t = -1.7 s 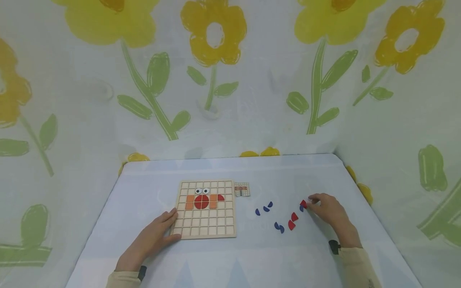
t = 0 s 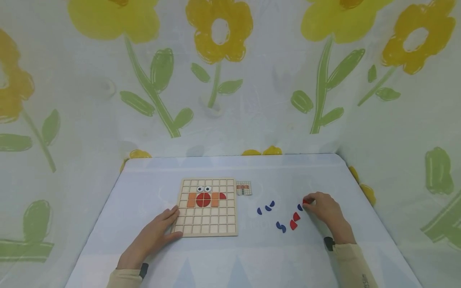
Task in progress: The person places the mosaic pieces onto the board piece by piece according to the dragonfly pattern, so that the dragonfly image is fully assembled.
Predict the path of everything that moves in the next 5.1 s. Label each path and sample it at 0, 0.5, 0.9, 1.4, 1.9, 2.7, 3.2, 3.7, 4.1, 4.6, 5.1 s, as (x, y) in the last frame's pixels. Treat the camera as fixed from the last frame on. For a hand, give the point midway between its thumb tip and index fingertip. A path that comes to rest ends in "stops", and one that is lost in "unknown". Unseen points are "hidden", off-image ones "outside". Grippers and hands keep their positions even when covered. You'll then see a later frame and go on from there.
red quarter-circle mosaic piece: (308, 201) (307, 201) (307, 198) (283, 190) (254, 192) (229, 197) (224, 199) (223, 201) stops
right hand: (304, 206) (304, 206) (303, 203) (281, 194) (251, 195) (225, 201) (219, 204) (218, 205) (218, 206) (220, 205) (240, 202)

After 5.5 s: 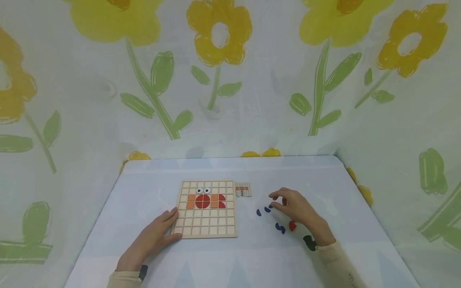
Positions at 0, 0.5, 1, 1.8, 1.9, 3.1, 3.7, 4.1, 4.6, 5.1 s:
red quarter-circle mosaic piece: (295, 217) (295, 217) (295, 218) (292, 218) (291, 218) (277, 205) (243, 204) (226, 204) (206, 197) (190, 189)
right hand: (270, 203) (294, 214) (295, 220) (292, 221) (292, 221) (277, 208) (243, 208) (226, 207) (205, 200) (189, 191)

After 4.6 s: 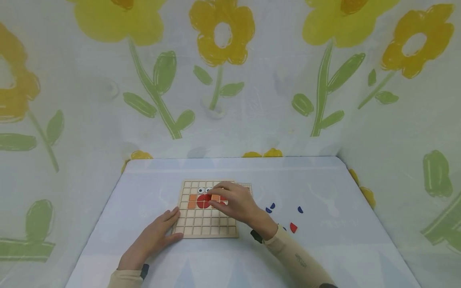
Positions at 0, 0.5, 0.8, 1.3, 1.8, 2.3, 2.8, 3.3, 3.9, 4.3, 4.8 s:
red quarter-circle mosaic piece: (207, 197) (191, 189) (187, 187) (185, 193) (185, 197) stops
right hand: (207, 200) (191, 191) (185, 190) (183, 196) (183, 198) (181, 199) (182, 199) (182, 197) (189, 194) (211, 189) (247, 190)

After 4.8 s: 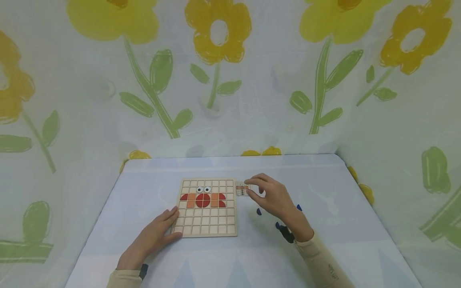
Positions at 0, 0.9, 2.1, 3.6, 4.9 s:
red quarter-circle mosaic piece: (292, 226) (292, 226) (291, 226) (255, 210) (190, 198)
right hand: (245, 189) (287, 214) (290, 230) (255, 213) (189, 201)

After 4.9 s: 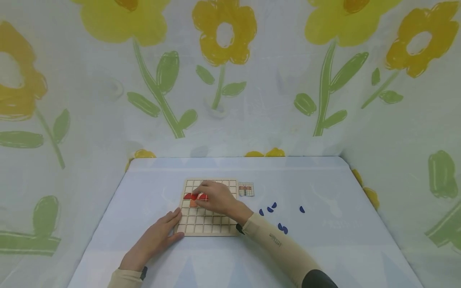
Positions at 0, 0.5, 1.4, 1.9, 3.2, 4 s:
red quarter-circle mosaic piece: (194, 197) (186, 200) stops
right hand: (192, 200) (184, 202) (183, 206) (184, 207) (205, 211) (257, 212)

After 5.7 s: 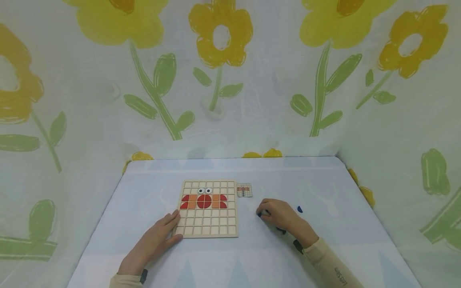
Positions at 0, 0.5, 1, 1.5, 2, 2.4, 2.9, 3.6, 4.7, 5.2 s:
blue semicircle mosaic piece: (259, 214) (253, 210) (232, 207) (208, 205) (200, 212) stops
right hand: (258, 218) (252, 214) (230, 210) (206, 209) (197, 216) (197, 216) (197, 216) (197, 215) (209, 202) (240, 198)

